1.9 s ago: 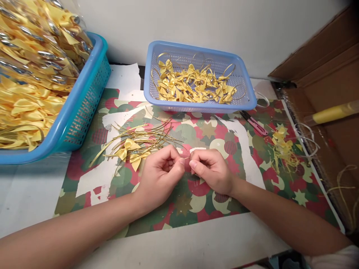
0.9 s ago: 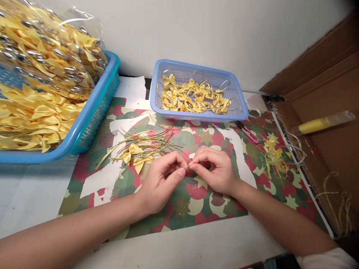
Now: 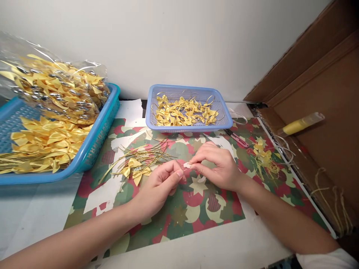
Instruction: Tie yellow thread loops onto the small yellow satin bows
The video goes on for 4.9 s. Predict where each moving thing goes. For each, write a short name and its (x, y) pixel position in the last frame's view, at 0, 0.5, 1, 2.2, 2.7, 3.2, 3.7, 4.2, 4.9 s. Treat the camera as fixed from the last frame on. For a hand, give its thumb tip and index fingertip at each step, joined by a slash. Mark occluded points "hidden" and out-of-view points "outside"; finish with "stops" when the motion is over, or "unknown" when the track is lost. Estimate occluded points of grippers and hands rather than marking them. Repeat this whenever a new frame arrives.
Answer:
thin yellow thread: (188, 164) (185, 174) (188, 160) (205, 137) (181, 170) (179, 173) stops
left hand: (185, 168)/(179, 183) (185, 170)/(179, 186) (182, 169)/(176, 183) (180, 171)/(175, 186) (176, 166)/(172, 179) (177, 168)/(172, 181) stops
right hand: (190, 165)/(192, 169) (187, 171)/(190, 178) (192, 159)/(192, 164) (210, 137)/(210, 141) (182, 168)/(185, 178) (180, 171)/(186, 182) stops

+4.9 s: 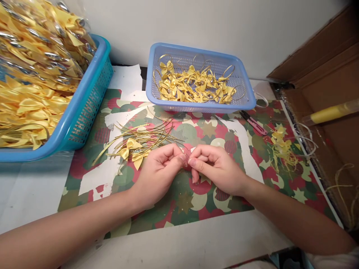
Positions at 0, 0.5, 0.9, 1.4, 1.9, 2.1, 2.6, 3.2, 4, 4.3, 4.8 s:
thin yellow thread: (187, 159) (188, 159) (188, 158) (188, 158) (188, 158) (188, 158) (188, 158) (188, 159) (194, 154) stops
left hand: (186, 154)/(179, 169) (187, 155)/(182, 169) (185, 155)/(180, 169) (184, 156)/(180, 170) (184, 156)/(180, 170) (184, 155)/(180, 169) (184, 155)/(180, 168) (183, 156)/(181, 168) (186, 157)/(182, 171) (189, 158)/(190, 170) (190, 157)/(191, 169)
right hand: (186, 159)/(193, 171) (187, 160)/(193, 172) (187, 159)/(194, 170) (187, 159)/(195, 170) (187, 159)/(195, 171) (187, 159)/(194, 171) (187, 161)/(195, 171) (187, 160)/(196, 171) (203, 156)/(206, 157) (249, 134)/(256, 130) (250, 123)/(257, 126)

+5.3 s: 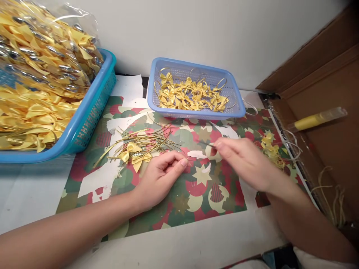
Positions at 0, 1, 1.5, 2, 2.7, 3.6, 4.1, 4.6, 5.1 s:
pink thread snips: (211, 146) (192, 156) (205, 138) (208, 138) stops
thin yellow thread: (190, 158) (186, 156) (186, 157) (189, 160) (190, 159) (190, 157) (194, 151) (189, 155) (189, 158)
left hand: (187, 159)/(188, 171) (184, 156)/(184, 167) (182, 155)/(182, 167) (183, 156)/(183, 166) (188, 159)/(189, 168) (183, 151)/(183, 162) (184, 153)/(184, 162) (186, 154)/(187, 163) (187, 157)/(187, 167)
right hand: (220, 140)/(228, 156) (197, 154)/(205, 169) (202, 141)/(204, 137) (198, 162)/(198, 169) (192, 159)/(197, 168) (194, 162)/(196, 168) (197, 151)/(194, 150) (190, 158)/(193, 156) (193, 158)/(192, 165)

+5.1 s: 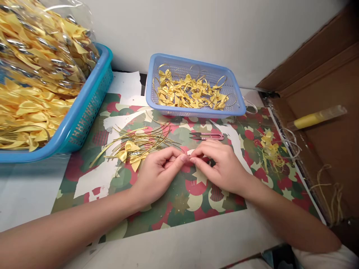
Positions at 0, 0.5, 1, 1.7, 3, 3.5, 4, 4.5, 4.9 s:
right hand: (192, 157)/(192, 164) (190, 154)/(192, 159) (189, 155)/(191, 160) (190, 155)/(190, 160) (188, 155)/(189, 158) stops

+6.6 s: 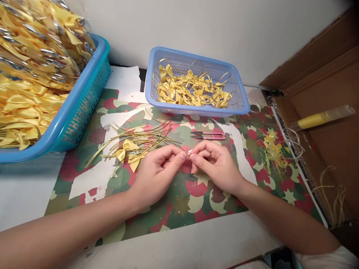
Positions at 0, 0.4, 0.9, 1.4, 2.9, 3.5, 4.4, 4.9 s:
right hand: (189, 155)/(191, 158) (189, 156)/(191, 159) (188, 155)/(192, 159) (188, 156)/(193, 162) (189, 156)/(193, 161) (189, 156)/(193, 162) (187, 163)/(195, 166) (187, 166)/(195, 170)

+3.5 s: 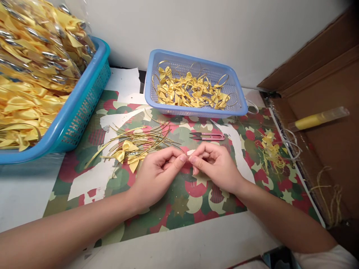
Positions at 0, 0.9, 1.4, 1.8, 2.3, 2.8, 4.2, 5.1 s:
thin yellow thread: (188, 157) (187, 160) (186, 161) (184, 161) (188, 162) (186, 172) (240, 195) (290, 199)
left hand: (187, 155)/(186, 168) (184, 157)/(184, 167) (185, 155)/(182, 167) (182, 151)/(183, 162) (187, 157)/(183, 168) (194, 153)/(187, 163) outside outside
right hand: (187, 157)/(192, 162) (186, 164)/(194, 167) (186, 167)/(193, 171) (187, 166)/(194, 170) (186, 167)/(193, 170) (188, 175)/(195, 176) (244, 189)/(246, 185) (336, 192)/(329, 186)

